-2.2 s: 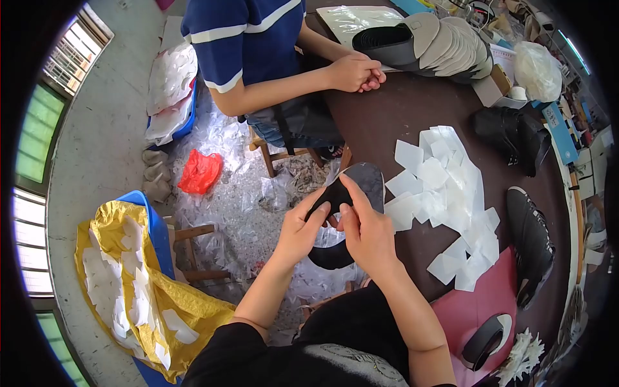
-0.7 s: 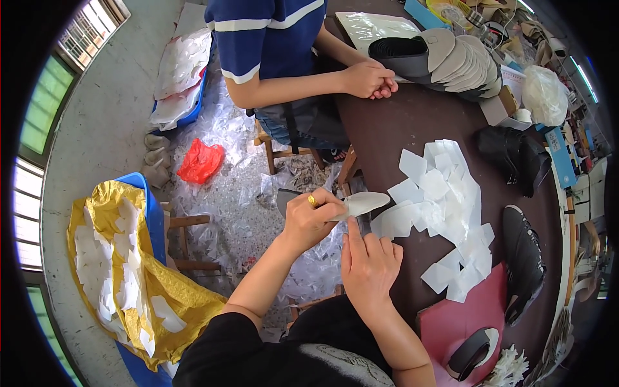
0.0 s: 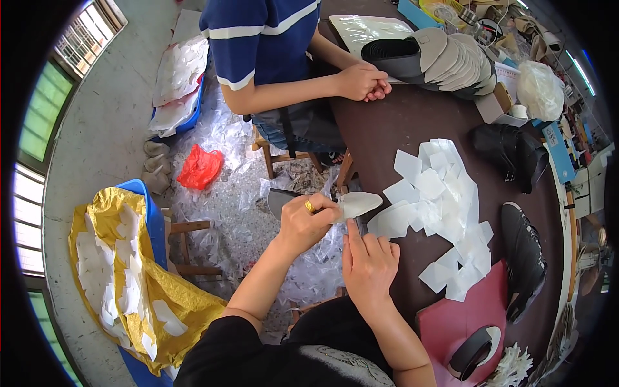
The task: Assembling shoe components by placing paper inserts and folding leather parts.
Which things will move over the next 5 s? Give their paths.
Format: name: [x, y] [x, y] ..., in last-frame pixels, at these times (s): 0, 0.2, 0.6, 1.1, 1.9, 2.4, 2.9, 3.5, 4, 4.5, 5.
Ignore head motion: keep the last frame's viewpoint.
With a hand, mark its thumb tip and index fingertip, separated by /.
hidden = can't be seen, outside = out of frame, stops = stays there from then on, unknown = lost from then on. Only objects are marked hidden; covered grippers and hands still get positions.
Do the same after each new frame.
black shoe upper with pale toe lining: [344, 205] [344, 202] [343, 208] [346, 153] [349, 163] [348, 127] [358, 123] [366, 126] [355, 113] [391, 60] [397, 66]
black shoe upper with pale toe lining: [474, 352] [474, 352] [474, 352] [474, 352] [474, 352] [474, 352] [474, 352] [474, 352] [474, 352] [506, 357] [518, 358]
left hand: [333, 212]/[337, 213] [333, 211]/[336, 212] [336, 224]/[341, 223] [366, 165]/[370, 166] [406, 209]/[407, 221] [375, 139]/[376, 140] [387, 90]/[384, 79] [395, 87]/[406, 84] [435, 101]/[444, 111] [476, 144]/[474, 134] [509, 360]/[521, 353]
right hand: [351, 238]/[353, 220] [352, 240]/[352, 220] [358, 255]/[360, 238] [383, 288]/[386, 278] [441, 157]/[420, 151] [451, 249]/[440, 238] [420, 322]/[411, 316] [416, 357]/[408, 351] outside outside [514, 378]/[518, 374]

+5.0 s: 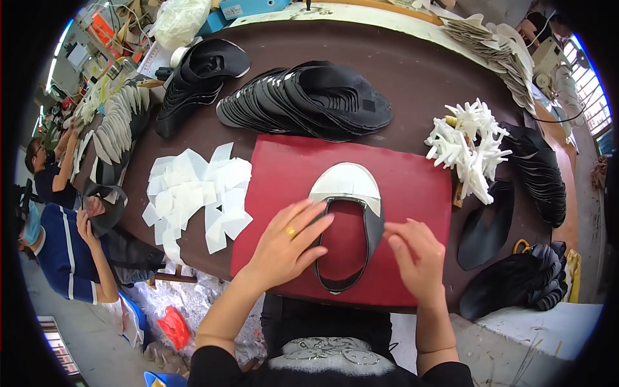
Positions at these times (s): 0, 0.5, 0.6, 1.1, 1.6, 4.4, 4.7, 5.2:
black shoe upper with pale toe lining: [346, 223] [320, 211] [301, 223] [203, 267] [203, 267] [277, 188] [257, 180] [280, 168]
white paper insert: hidden hidden [197, 230] [190, 251] [175, 260] [280, 275] [271, 250] [275, 223]
left hand: [323, 249]/[329, 219] [304, 252]/[304, 217] [297, 273]/[302, 243] [197, 257]/[188, 240] [164, 254]/[162, 239] [301, 250]/[305, 248] [292, 243]/[295, 243] [282, 220]/[286, 211]
right hand: [388, 244]/[385, 233] [350, 226]/[350, 199] [339, 231]/[339, 202] [220, 239]/[207, 213] [198, 252]/[192, 240] [283, 250]/[272, 221] [282, 209]/[279, 183] [305, 226]/[308, 217]

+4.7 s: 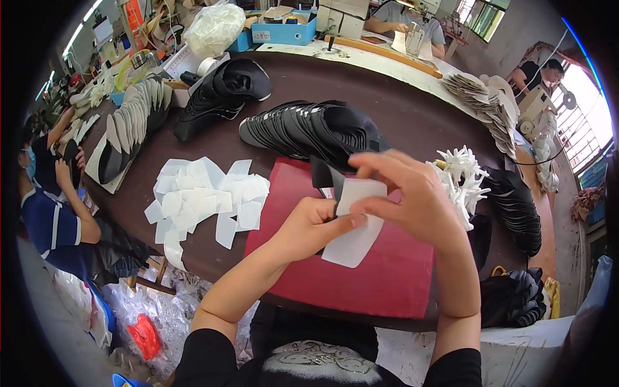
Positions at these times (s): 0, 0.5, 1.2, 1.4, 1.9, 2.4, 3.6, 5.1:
black shoe upper with pale toe lining: [329, 180] [333, 178] [335, 199] [306, 200] [328, 222] [297, 241] [325, 237] [333, 240]
white paper insert: [354, 224] [332, 216] [336, 238] [318, 225] [305, 261] [301, 262] hidden [332, 260]
left hand: [358, 227]/[355, 229] [340, 214]/[340, 209] [308, 214]/[318, 192] [287, 231]/[289, 214] [304, 234]/[309, 225] [252, 281]/[250, 263] [329, 226]/[327, 224] [252, 324]/[251, 321]
right hand: [367, 195]/[368, 178] [363, 217]/[364, 211] [354, 220]/[356, 216] [390, 205]/[385, 212] [335, 234]/[334, 234] [335, 246]/[330, 239] [347, 230]/[348, 229] [428, 222]/[423, 212]

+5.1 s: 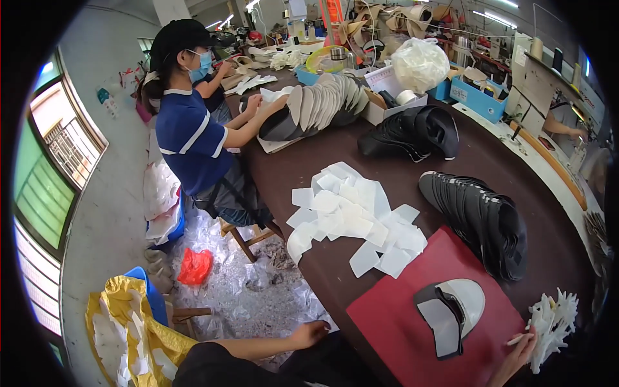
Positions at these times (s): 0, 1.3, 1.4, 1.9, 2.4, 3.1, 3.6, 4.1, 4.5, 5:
black shoe upper with pale toe lining: [453, 312] [449, 319] [452, 323] [461, 312] [466, 325] [462, 324] [458, 325] [454, 324] [442, 294] [445, 301]
white paper insert: [440, 327] [430, 349] [430, 351] [452, 330] [427, 345] [423, 350] [436, 342] [430, 343] [443, 312] [442, 320]
white foam strip: [520, 339] outside outside outside [467, 350] [474, 350] [473, 350] [470, 351] [473, 330] [448, 344]
left hand: [325, 333]/[325, 330] [416, 348]/[433, 339] [414, 348]/[428, 341] [439, 336]/[462, 329] [454, 345]/[472, 341] [462, 352]/[474, 343] [456, 353]/[470, 342] [467, 345]/[478, 338] [454, 341]/[453, 338] [426, 347]/[425, 342]
right hand: [526, 337]/[527, 327] outside outside outside [472, 356]/[484, 351] [474, 357]/[486, 354] [479, 358]/[488, 355] [477, 354]/[484, 352] [467, 341]/[473, 342] [438, 354]/[450, 348]

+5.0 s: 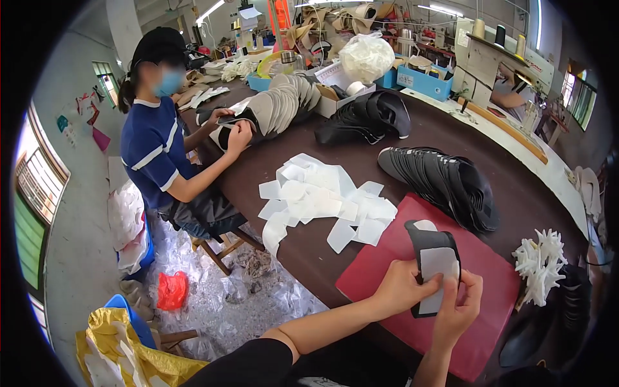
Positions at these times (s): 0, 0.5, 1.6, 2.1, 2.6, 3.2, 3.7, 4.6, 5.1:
black shoe upper with pale toe lining: [433, 252] [429, 282] [441, 267] [441, 267] [441, 267] [441, 267] [441, 267] [419, 288] [410, 264]
white paper insert: [436, 273] hidden [451, 235] [451, 235] [451, 235] [451, 235] [451, 235] hidden hidden
black leather lining piece: [527, 329] [527, 329] [530, 324] [530, 303] [434, 287] [431, 292] [430, 288] [433, 267] [439, 264]
left hand: [435, 280]/[431, 278] [437, 219]/[441, 212] [524, 334]/[524, 321] [535, 281]/[546, 268] [433, 281]/[436, 263] [434, 284]/[429, 267] [444, 325]/[459, 305] [446, 316]/[458, 292] [444, 309]/[457, 290]
right hand: [450, 280]/[458, 273] [463, 302]/[453, 312] [527, 341]/[531, 343] [542, 306]/[535, 303] [469, 293]/[472, 282] [465, 297]/[467, 289] [473, 293]/[475, 285] [476, 273]/[475, 263] [478, 272]/[477, 264]

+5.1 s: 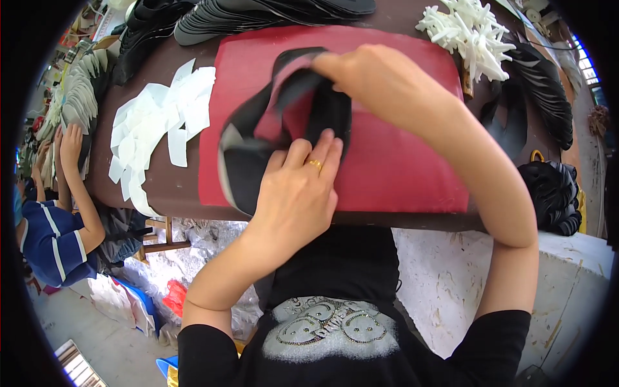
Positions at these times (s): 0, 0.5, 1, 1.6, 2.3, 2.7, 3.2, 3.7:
black shoe upper with pale toe lining: [266, 135] [270, 142] [286, 98] [321, 73] [337, 52] [370, 64] [339, 61] [377, 44]
black leather lining piece: [305, 106] [334, 97] [324, 73] [332, 62] [352, 42] [367, 56] [385, 74] [340, 68]
left hand: [334, 181]/[334, 138] [347, 150]/[340, 117] [335, 129]/[330, 100] [339, 129]/[326, 99] [352, 97]/[350, 77] [346, 107]/[344, 101] [360, 87]/[366, 73] [378, 79]/[374, 80]
right hand: [353, 87]/[338, 75] [368, 89]/[372, 85] [368, 84]/[372, 78] [367, 75]/[356, 65] [374, 63]/[377, 52] [383, 79]/[395, 82] [396, 67]/[403, 65] [397, 64]/[409, 66]

